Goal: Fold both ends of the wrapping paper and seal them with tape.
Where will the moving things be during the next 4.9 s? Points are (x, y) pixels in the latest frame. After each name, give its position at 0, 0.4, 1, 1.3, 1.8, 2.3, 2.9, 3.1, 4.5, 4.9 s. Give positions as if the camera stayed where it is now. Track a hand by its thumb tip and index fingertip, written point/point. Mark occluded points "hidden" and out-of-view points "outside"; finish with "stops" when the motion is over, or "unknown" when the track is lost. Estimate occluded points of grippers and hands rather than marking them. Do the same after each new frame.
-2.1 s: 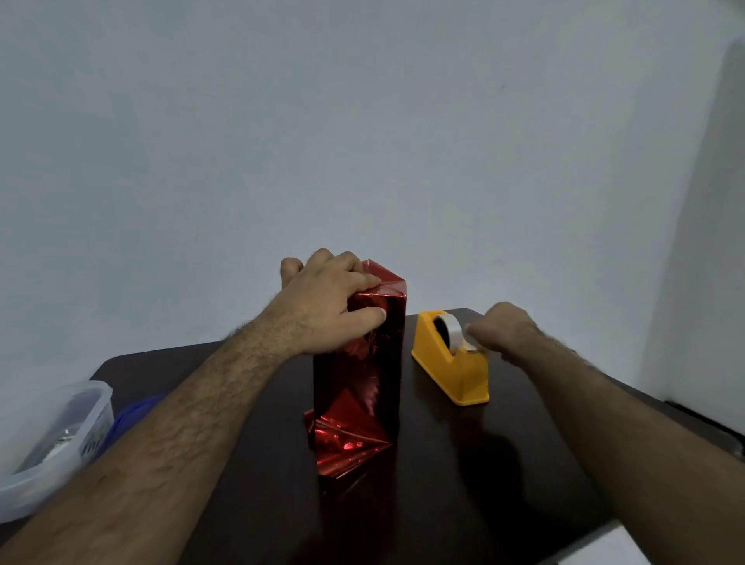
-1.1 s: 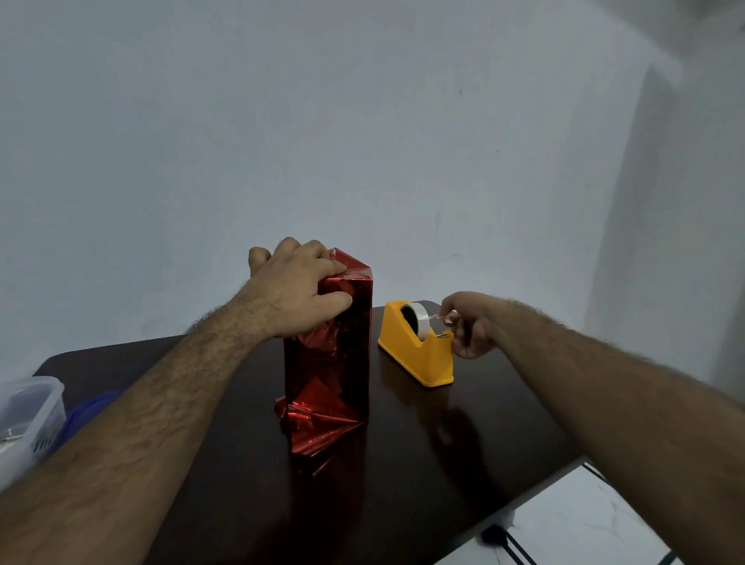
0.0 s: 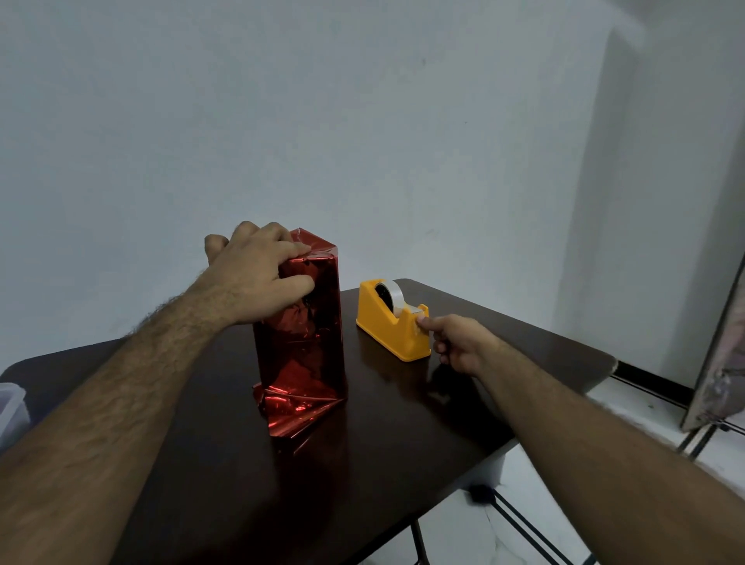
piece of clear tape: hidden (425, 329) (374, 240) (326, 212) (320, 247) (318, 251) (325, 252) hidden hidden hidden
left hand: (307, 275)/(308, 245) (306, 277)/(310, 248) (307, 282)/(311, 246) (307, 283)/(311, 245) (306, 283)/(310, 245) (308, 285)/(310, 246) (309, 289)/(312, 245) (306, 288)/(309, 246) (292, 271)/(291, 251) (311, 273)/(301, 252)
right hand: (414, 325)/(427, 329) (422, 337)/(430, 337) (376, 242)/(382, 246) (335, 218)/(339, 222) (321, 246)/(336, 242) (316, 250)/(340, 240) (327, 247)/(347, 266) (324, 227)/(330, 257) (403, 298)/(422, 303) (415, 309)/(425, 312)

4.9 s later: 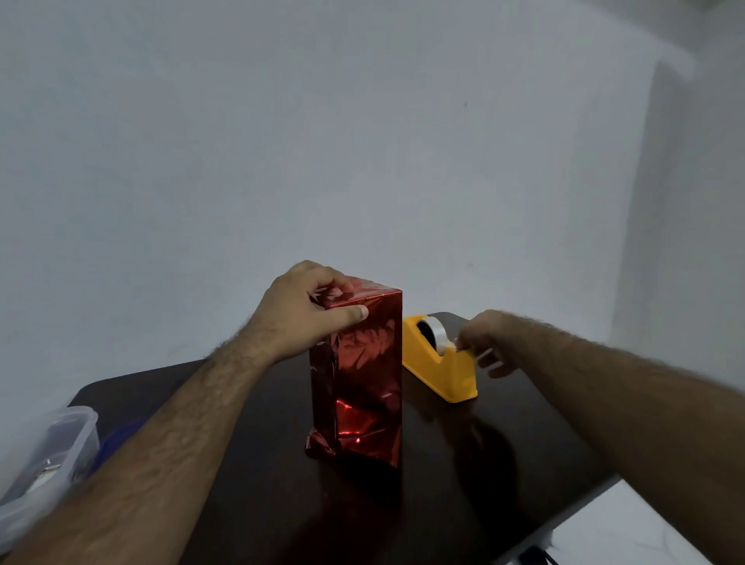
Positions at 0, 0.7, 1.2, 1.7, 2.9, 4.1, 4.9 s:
piece of clear tape: hidden hidden hidden (468, 372) (336, 239) (334, 266) (333, 288)
left hand: (362, 312)/(352, 291) (356, 306)/(347, 289) (357, 306)/(348, 289) (361, 307)/(351, 290) (326, 240)/(325, 244) (323, 267)/(324, 267) (335, 281)/(318, 277)
right hand: (461, 348)/(471, 351) (472, 352)/(476, 348) (468, 358)/(473, 362) (471, 368)/(469, 375) (346, 241)/(346, 241) (347, 289)/(353, 289) (350, 289)/(358, 291)

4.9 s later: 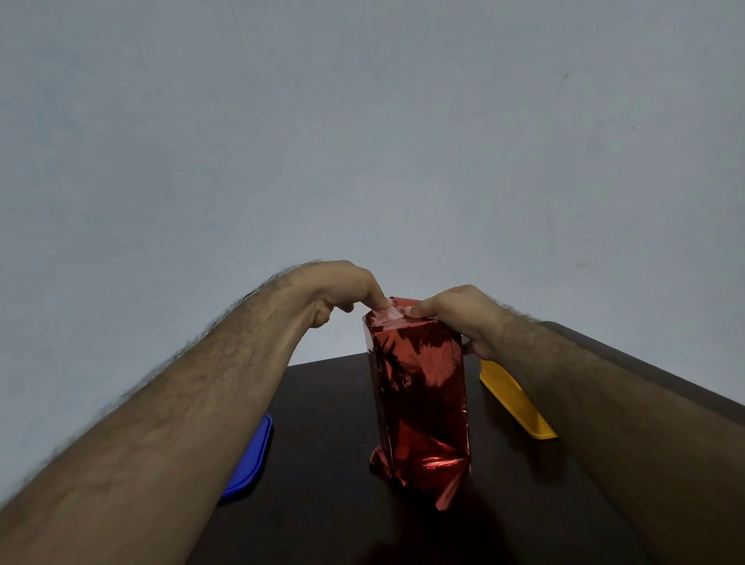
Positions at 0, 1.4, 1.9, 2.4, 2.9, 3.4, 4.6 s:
left hand: (390, 307)/(377, 301) (375, 308)/(351, 303) (388, 322)/(356, 314) (392, 313)/(340, 306) (406, 321)/(401, 317) (376, 315)/(385, 292) (385, 357)/(381, 324)
right hand: (408, 313)/(419, 313) (397, 315)/(418, 319) (395, 315)/(420, 317) (398, 316)/(422, 323) (420, 297)/(419, 309) (422, 311)/(424, 304) (403, 320)/(409, 288)

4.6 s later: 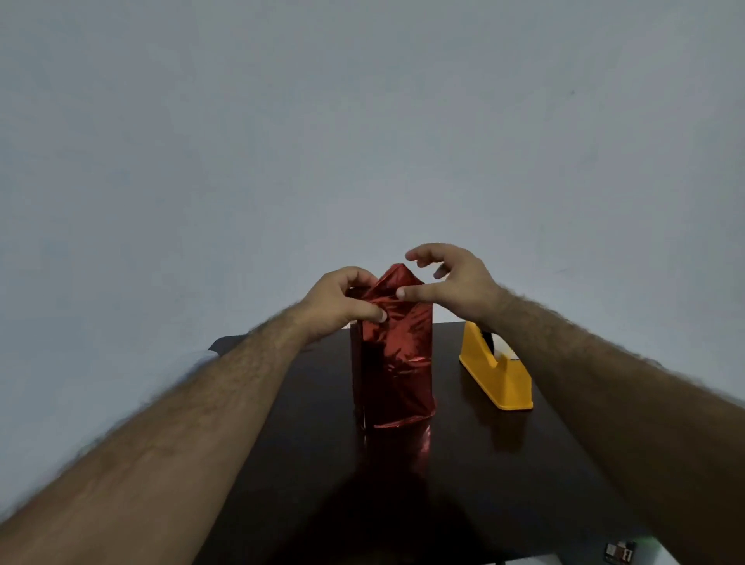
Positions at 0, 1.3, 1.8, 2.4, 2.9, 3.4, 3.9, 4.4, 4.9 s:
left hand: (380, 322)/(379, 294) (376, 272)/(377, 278) (374, 279)/(368, 281) (374, 281)/(372, 273) (376, 281)/(374, 273) (374, 275)/(375, 276) (382, 282)/(377, 259) (375, 291)/(378, 266) (389, 281)/(396, 285)
right hand: (399, 292)/(408, 266) (388, 277)/(391, 277) (389, 271)/(391, 275) (390, 258)/(394, 260) (396, 256)/(393, 259) (394, 262)/(392, 261) (393, 268)/(397, 270) (399, 292)/(398, 281) (407, 295)/(410, 281)

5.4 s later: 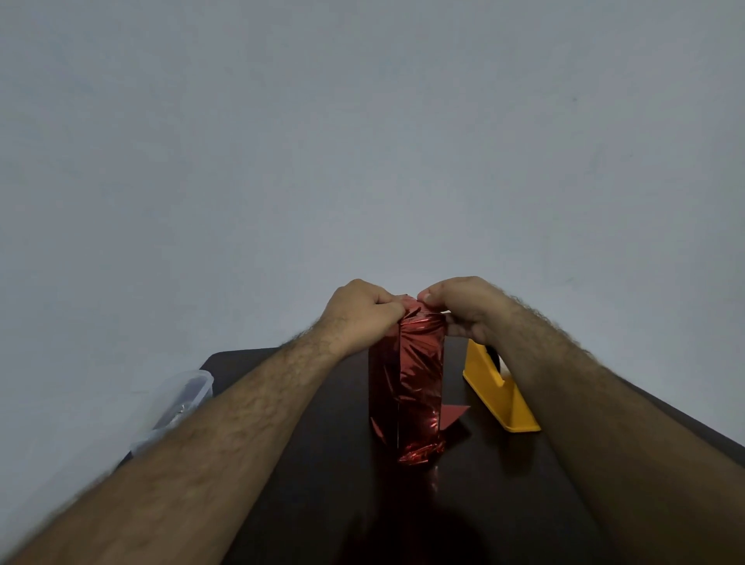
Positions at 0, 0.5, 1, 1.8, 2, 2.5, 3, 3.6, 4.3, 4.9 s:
piece of clear tape: hidden hidden hidden hidden hidden hidden (455, 275) (414, 302) hidden hidden
left hand: (398, 309)/(409, 319) (409, 313)/(409, 311) (410, 313)/(408, 310) (409, 312)/(407, 309) (408, 312)/(406, 309) (408, 311)/(408, 310) (404, 316)/(408, 315) (413, 312)/(412, 309) (408, 314)/(411, 310) (408, 307)/(415, 306)
right hand: (428, 304)/(419, 302) (454, 313)/(448, 316) (533, 367)/(539, 367) (531, 367)/(529, 365) (539, 390)/(537, 389) (527, 399)/(543, 404) (461, 277)/(459, 281) (421, 306)/(431, 304) (449, 303)/(465, 305) (428, 304)/(425, 314)

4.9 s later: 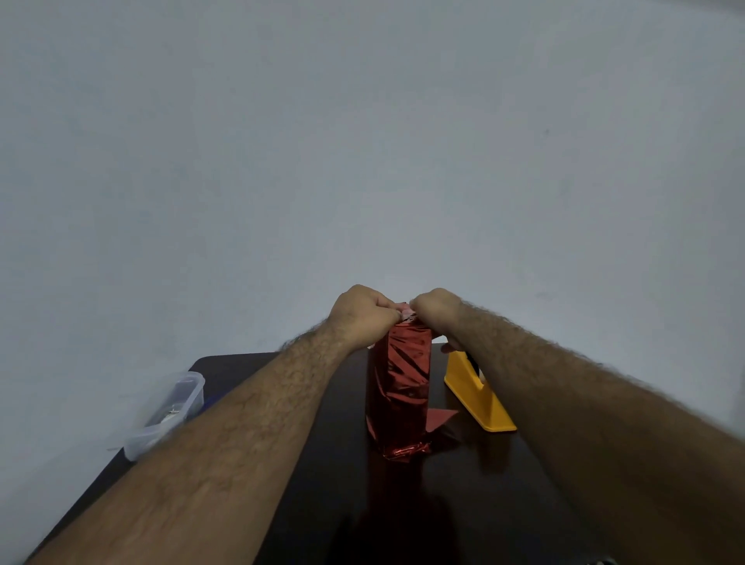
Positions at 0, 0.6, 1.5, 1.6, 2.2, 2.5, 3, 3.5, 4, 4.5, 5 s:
box wrapped in red foil paper: (399, 383) (409, 382) (389, 392) (383, 386) (380, 384) (382, 387) (386, 382) (386, 391) (381, 382) stops
left hand: (399, 312)/(404, 312) (421, 323)/(404, 327) (368, 467)/(396, 372) (372, 422)/(342, 338) (384, 444)/(348, 364) (382, 398)/(347, 338) (391, 398)/(358, 345) (413, 401)/(348, 314) (374, 362)/(326, 292) (366, 344)/(328, 267) (386, 307)/(318, 252)
right hand: (417, 311)/(413, 319) (430, 330)/(422, 333) (419, 390)/(405, 413) (415, 394)/(398, 408) (394, 395)/(398, 374) (386, 338)/(416, 295) (357, 312)/(368, 313) (343, 294)/(360, 294) (394, 278)/(388, 283) (408, 293)/(402, 297) (404, 289)/(412, 292)

